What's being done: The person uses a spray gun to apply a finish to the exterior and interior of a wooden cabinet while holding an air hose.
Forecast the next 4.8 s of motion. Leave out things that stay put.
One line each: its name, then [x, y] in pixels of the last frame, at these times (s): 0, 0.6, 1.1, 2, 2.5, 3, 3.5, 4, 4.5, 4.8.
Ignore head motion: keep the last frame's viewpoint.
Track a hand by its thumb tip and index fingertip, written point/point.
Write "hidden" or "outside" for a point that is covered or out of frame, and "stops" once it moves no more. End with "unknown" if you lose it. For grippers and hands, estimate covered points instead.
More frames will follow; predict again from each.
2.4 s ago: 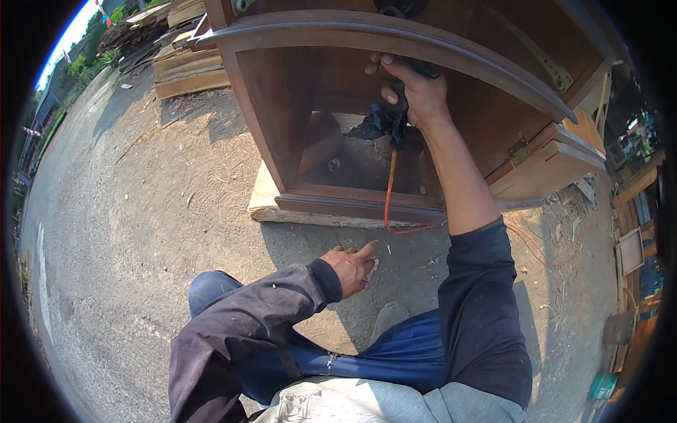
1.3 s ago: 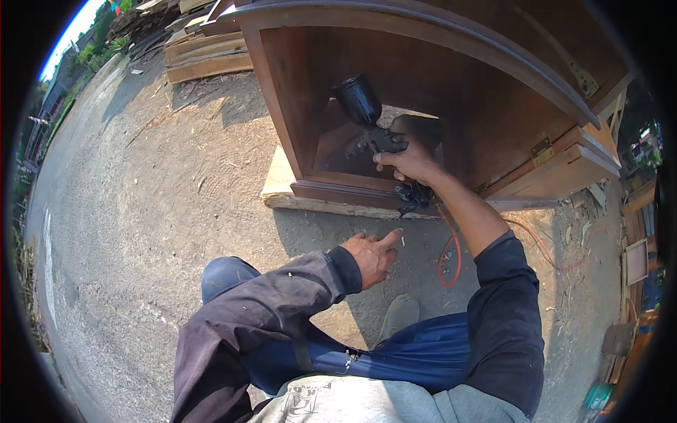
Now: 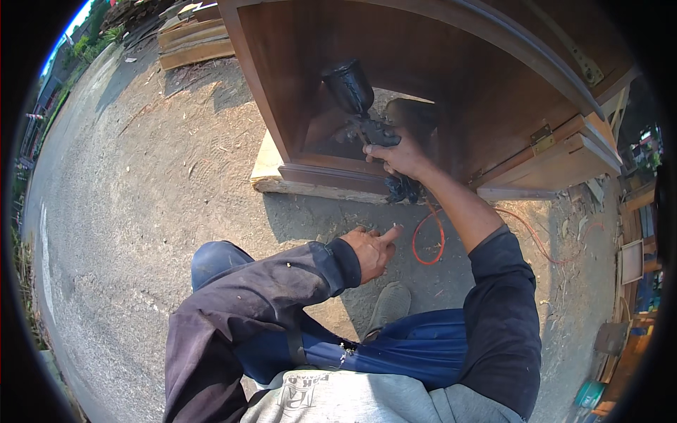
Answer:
spray gun with metal cup: [370, 127] [375, 99] [412, 63] [367, 184] [411, 96] [545, 180] [607, 266] [613, 226] [541, 123] [337, 47]
orange air hose: [427, 262] [419, 251] [425, 235] [501, 229] [496, 276] [398, 270] [437, 254] [473, 253] [454, 319] [538, 301]
left hand: [378, 271]/[385, 247] [380, 271]/[385, 250] [380, 279]/[385, 257] [378, 321]/[386, 300] [359, 331]/[360, 311] [338, 320]/[347, 293] [327, 316]/[340, 288] [331, 323]/[349, 294] [330, 326]/[350, 299] [331, 325]/[352, 300]
right hand: [367, 149]/[368, 144] [373, 126]/[368, 117] [404, 91]/[392, 69] [367, 229]/[368, 197] [369, 183]/[387, 120] [496, 214]/[515, 190] [574, 255]/[590, 247] [577, 237]/[587, 235] [470, 183]/[511, 137] [312, 163]/[337, 63]

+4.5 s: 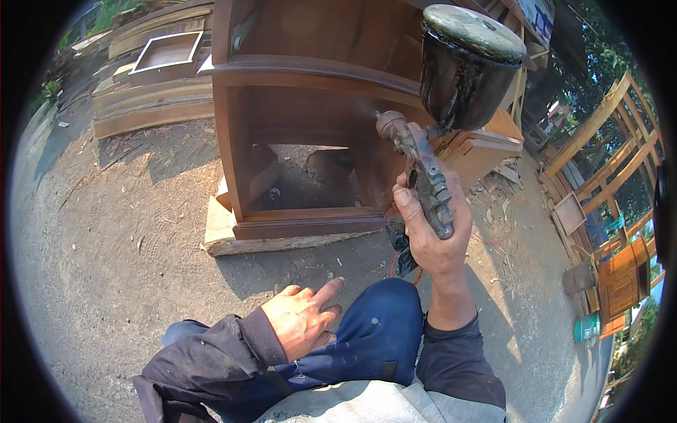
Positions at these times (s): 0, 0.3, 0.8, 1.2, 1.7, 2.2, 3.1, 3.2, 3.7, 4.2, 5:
spray gun with metal cup: [432, 148] [328, 132] [297, 199] [293, 232] [343, 154] [299, 219] [400, 226] [385, 224] [280, 234] [348, 250] [387, 257]
orange air hose: [419, 275] [454, 226] [406, 235] [397, 227] [427, 213] [405, 209] [393, 337] [380, 338] [399, 261] [408, 270] [369, 345]
left hand: [327, 338]/[334, 312] [327, 338]/[336, 313] [329, 344]/[328, 322] [328, 337]/[322, 321] [318, 334]/[310, 317] [318, 338]/[317, 320] [333, 387]/[344, 372] [329, 390]/[341, 373] [297, 373]/[311, 356] [303, 372]/[311, 358] [319, 369]/[318, 363]
right hand: [399, 193]/[416, 161] [318, 197]/[328, 141] [307, 237]/[304, 203] [306, 260]/[300, 235] [329, 206]/[333, 166] [313, 251]/[307, 220] [391, 251]/[401, 237] [376, 248]/[387, 235] [279, 271]/[284, 251] [333, 277]/[342, 262] [370, 276]/[379, 268]

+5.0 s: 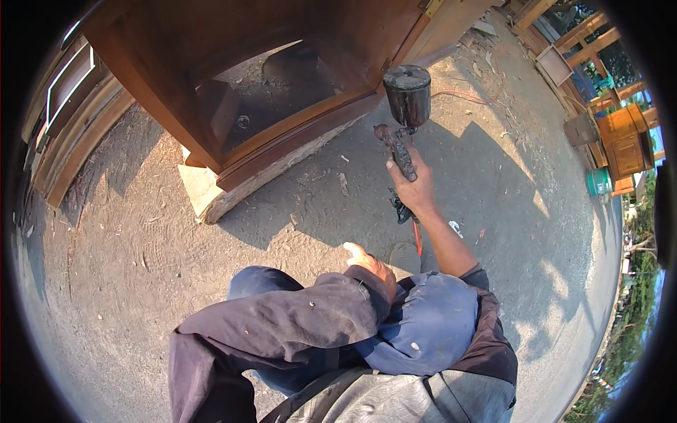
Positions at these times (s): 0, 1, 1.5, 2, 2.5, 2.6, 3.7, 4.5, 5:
spray gun with metal cup: [402, 135] [457, 173] [460, 176] [458, 171] [458, 171] [458, 171] [458, 173] [459, 169] [467, 159]
orange air hose: [419, 241] [418, 159] [418, 161] [417, 157] [417, 156] [416, 156] [418, 154] [485, 98] [432, 151]
left hand: [382, 293]/[377, 285] [359, 121]/[360, 122] [353, 116]/[351, 117] [349, 115]/[350, 117] [350, 114]/[352, 115] [349, 113]/[352, 114] [348, 115]/[350, 116] [329, 114]/[327, 119] [389, 180]/[394, 187]
right hand: [391, 163]/[397, 150] [448, 198]/[447, 189] [458, 201]/[456, 187] [456, 197]/[454, 186] [456, 198]/[454, 186] [456, 198]/[454, 186] [455, 200]/[454, 187] [456, 201]/[459, 181] [453, 175]/[454, 168]

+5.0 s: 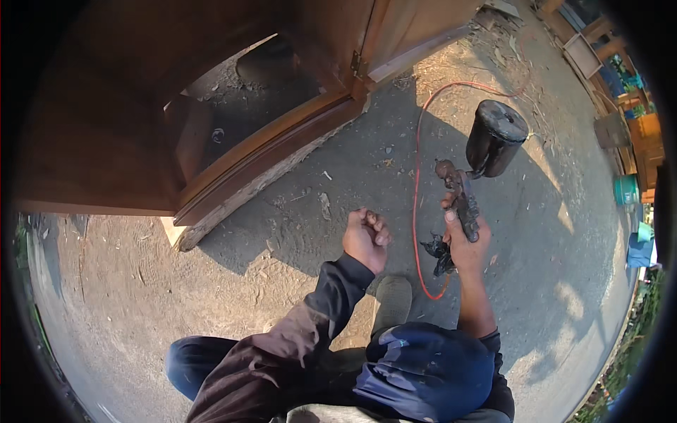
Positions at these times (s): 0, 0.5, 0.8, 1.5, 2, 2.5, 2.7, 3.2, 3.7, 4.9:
spray gun with metal cup: [465, 184] [416, 147] [351, 179] [222, 251] [353, 164] [381, 152] [343, 172] [225, 249] [320, 176] [412, 125]
orange air hose: [417, 174] [411, 270] [393, 177] [352, 195] [380, 165] [397, 278] [385, 170] [367, 178] [379, 159] [375, 284]
left hand: [363, 211]/[368, 221] [287, 369]/[290, 354] [286, 375]/[287, 355] [294, 375]/[290, 361] [292, 376]/[291, 358] [293, 377]/[292, 356] [293, 377]/[291, 356] [299, 370]/[297, 353] [281, 357]/[282, 342] [287, 351]/[283, 323]
right hand: [444, 209]/[447, 195] [401, 177]/[407, 167] [342, 213]/[346, 192] [250, 277]/[231, 252] [343, 201]/[346, 183] [371, 180]/[377, 167] [340, 205]/[343, 185] [248, 273]/[232, 251] [312, 226]/[318, 195] [388, 165]/[413, 132]

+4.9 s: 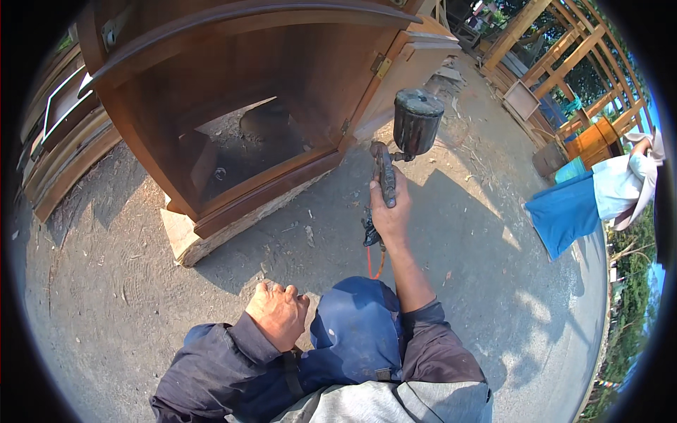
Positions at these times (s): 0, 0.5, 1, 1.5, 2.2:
spray gun with metal cup: [391, 161] [402, 167] [426, 143] [440, 124] [416, 158]
orange air hose: [369, 262] [380, 255] [375, 204] [384, 182] [410, 220]
left hand: [300, 327]/[296, 303] [298, 313]/[289, 288] [277, 294]/[266, 272] [277, 278]/[265, 260] [284, 273]/[272, 255]
right hand: [378, 182]/[391, 165] [388, 187]/[392, 179] [414, 154]/[416, 149] [432, 137]/[435, 130] [414, 176]/[410, 170]

